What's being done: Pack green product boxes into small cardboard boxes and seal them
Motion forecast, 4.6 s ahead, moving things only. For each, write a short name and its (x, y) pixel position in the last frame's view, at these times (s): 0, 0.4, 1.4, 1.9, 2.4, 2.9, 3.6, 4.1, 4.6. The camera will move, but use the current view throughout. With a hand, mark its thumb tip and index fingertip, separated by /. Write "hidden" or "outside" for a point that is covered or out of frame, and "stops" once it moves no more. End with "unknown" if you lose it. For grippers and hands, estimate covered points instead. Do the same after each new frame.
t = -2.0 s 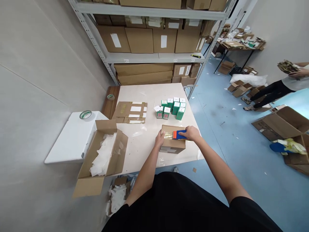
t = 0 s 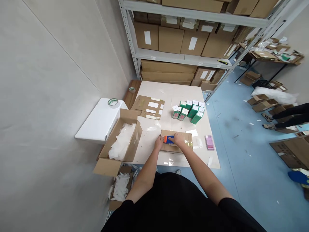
small brown cardboard box: (177, 142) (178, 143) (177, 142) (171, 141) (164, 138) (158, 139) (172, 137) (170, 136) (168, 135)
orange and blue tape dispenser: (169, 139) (176, 140) (204, 146) (197, 145) (169, 135) (156, 135) (186, 134) (197, 136) (198, 142)
left hand: (163, 136)/(163, 135) (165, 136)/(164, 137) (164, 136)/(163, 136) (158, 135)/(158, 137) (153, 128)/(152, 127) (151, 131)/(150, 128) (164, 130)/(162, 126) stops
right hand: (168, 138)/(175, 137) (176, 139)/(181, 137) (206, 145)/(211, 147) (198, 142)/(203, 147) (170, 133)/(175, 136) (156, 133)/(161, 130) (186, 132)/(192, 132) (198, 135)/(204, 136) (194, 143)/(197, 143)

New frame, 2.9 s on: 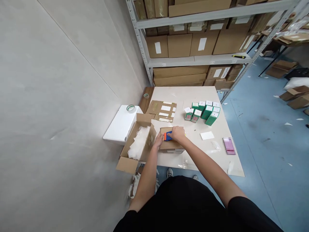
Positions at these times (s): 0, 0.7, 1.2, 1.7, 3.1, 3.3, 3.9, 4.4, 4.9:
small brown cardboard box: (171, 140) (185, 138) (184, 138) (182, 136) (186, 139) (186, 132) (186, 136) stops
orange and blue tape dispenser: (168, 136) (199, 135) (212, 138) (214, 144) (214, 154) stops
white label strip: (207, 135) (207, 135) (207, 135) (207, 135) (207, 135) (207, 135) (207, 135) (205, 133) (211, 130)
left hand: (164, 132)/(163, 130) (176, 131)/(174, 127) (176, 131)/(174, 128) (174, 130)/(173, 128) (177, 134)/(173, 125) (177, 140)/(174, 128) (196, 132)/(196, 127) (202, 135)/(199, 132) (208, 134)/(208, 133)
right hand: (168, 134)/(174, 131) (199, 133)/(206, 133) (213, 136)/(220, 137) (208, 144)/(212, 145) unknown

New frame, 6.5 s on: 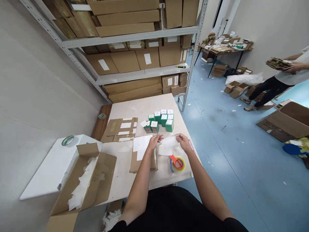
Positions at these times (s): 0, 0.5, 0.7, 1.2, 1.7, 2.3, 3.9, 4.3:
white shipping label: (169, 142) (139, 141) (137, 142) (135, 142) (136, 143) (143, 153) outside outside
left hand: (163, 136)/(164, 136) (140, 147)/(141, 146) (138, 148)/(139, 146) (137, 148)/(138, 146) (137, 149)/(138, 147) (140, 150)/(144, 151) outside outside
right hand: (176, 137)/(175, 137) (150, 150)/(150, 147) (146, 152)/(147, 151) (144, 151)/(145, 152) (144, 153)/(145, 153) (146, 152)/(147, 153) outside outside

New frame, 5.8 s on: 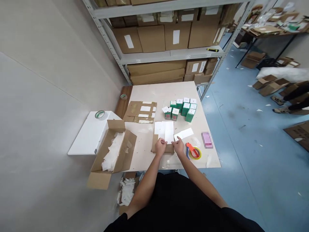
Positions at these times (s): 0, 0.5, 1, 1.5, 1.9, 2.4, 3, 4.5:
small brown cardboard box: (163, 137) (163, 137) (158, 137) (147, 139) (147, 138) (131, 133) outside outside
white shipping label: (168, 134) (168, 138) (161, 137) hidden hidden hidden hidden hidden
left hand: (166, 142)/(165, 142) (167, 144)/(166, 143) (160, 144)/(155, 136) (144, 152)/(139, 142) (144, 152)/(136, 142) (134, 156)/(118, 148) outside outside
right hand: (173, 142)/(175, 138) (173, 145)/(177, 143) (164, 145)/(165, 141) (155, 149)/(160, 142) (154, 148)/(158, 139) (148, 142)/(148, 129) outside outside

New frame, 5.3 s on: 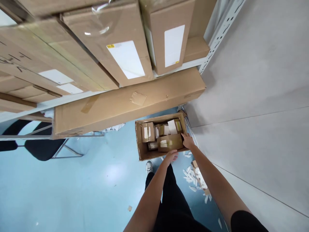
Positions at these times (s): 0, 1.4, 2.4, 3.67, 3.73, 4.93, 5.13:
left hand: (179, 153)/(178, 151) outside/(235, 215) unknown
right hand: (184, 142)/(181, 133) outside unknown

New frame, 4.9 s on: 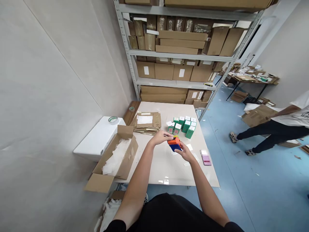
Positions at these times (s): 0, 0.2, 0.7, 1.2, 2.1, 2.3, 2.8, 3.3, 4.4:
orange and blue tape dispenser: (175, 144) (169, 142) (155, 141) (147, 146) (143, 148) (143, 146) (118, 145) (92, 152) (93, 147)
left hand: (174, 139)/(174, 138) (169, 139)/(169, 138) (158, 137)/(159, 135) (152, 140)/(153, 141) (148, 134)/(150, 137) (148, 134)/(150, 138) (126, 134)/(131, 134) (106, 137)/(112, 137) (76, 139)/(72, 127)
right hand: (175, 150)/(174, 142) (170, 148)/(170, 141) (162, 148)/(163, 144) (156, 151)/(156, 147) (154, 153)/(154, 146) (153, 151)/(153, 145) (135, 150)/(135, 143) (120, 153)/(121, 146) (111, 147)/(115, 143)

